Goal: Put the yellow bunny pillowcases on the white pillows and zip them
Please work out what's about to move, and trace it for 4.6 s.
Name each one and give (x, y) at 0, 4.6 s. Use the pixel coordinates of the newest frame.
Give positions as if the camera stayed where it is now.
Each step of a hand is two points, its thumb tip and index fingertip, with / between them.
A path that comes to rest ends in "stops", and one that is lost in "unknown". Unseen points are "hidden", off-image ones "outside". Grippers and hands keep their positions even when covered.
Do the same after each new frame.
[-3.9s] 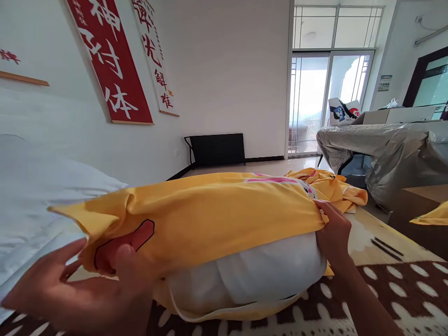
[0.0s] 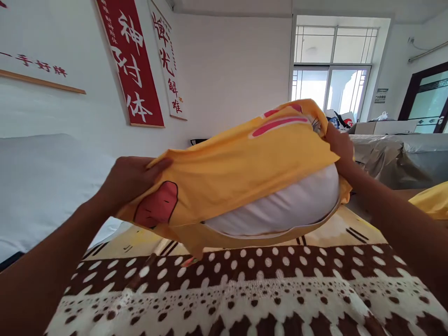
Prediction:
yellow bunny pillowcase: (234, 177) (236, 187)
white pillow: (277, 210) (218, 271)
left hand: (168, 158)/(153, 176) (162, 192)/(157, 198)
right hand: (313, 131)/(317, 133) (310, 151)/(309, 151)

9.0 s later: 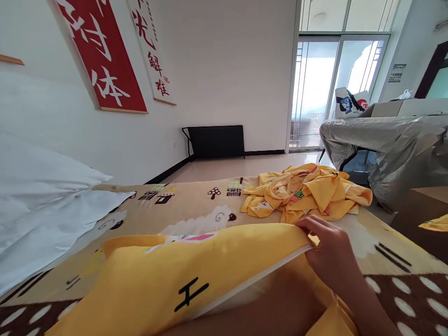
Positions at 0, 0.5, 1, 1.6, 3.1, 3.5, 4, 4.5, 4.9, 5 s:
white pillow: (184, 325) (220, 303) (303, 285) (304, 287) hidden (304, 293) (304, 294) stops
right hand: (312, 244)/(294, 235) (301, 244)/(284, 230) (284, 240)/(279, 233) (304, 248)/(286, 239) (298, 250)/(284, 235) (298, 250)/(280, 237) (304, 253)/(293, 249) (299, 251)/(286, 244) (296, 248)/(285, 240) (295, 248)/(284, 239)

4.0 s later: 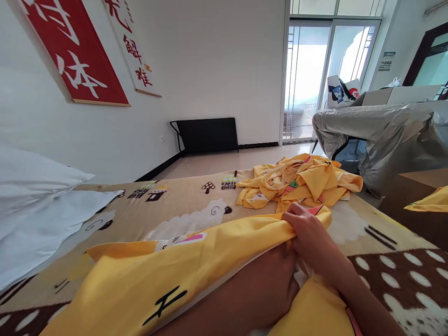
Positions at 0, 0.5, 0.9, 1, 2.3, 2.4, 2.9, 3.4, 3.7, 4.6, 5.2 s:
yellow bunny pillowcase: (196, 269) (196, 268) (196, 268) (197, 268) (202, 265) (203, 265) (204, 264) (208, 262) stops
right hand: (299, 239)/(289, 237) (294, 237)/(282, 232) (291, 235)/(281, 228) (291, 235)/(279, 228) (291, 236)/(278, 229) (291, 237)/(278, 229) (291, 236)/(279, 230) (288, 235)/(280, 231) stops

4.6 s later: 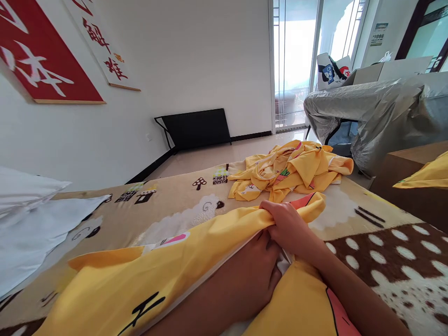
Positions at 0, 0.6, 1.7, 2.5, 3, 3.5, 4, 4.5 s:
left hand: (278, 265)/(284, 242) (279, 265)/(284, 240) (278, 266)/(283, 247) (278, 264)/(285, 244) (278, 265)/(284, 244) (278, 264)/(284, 242) (278, 265)/(284, 244) (273, 271)/(281, 256)

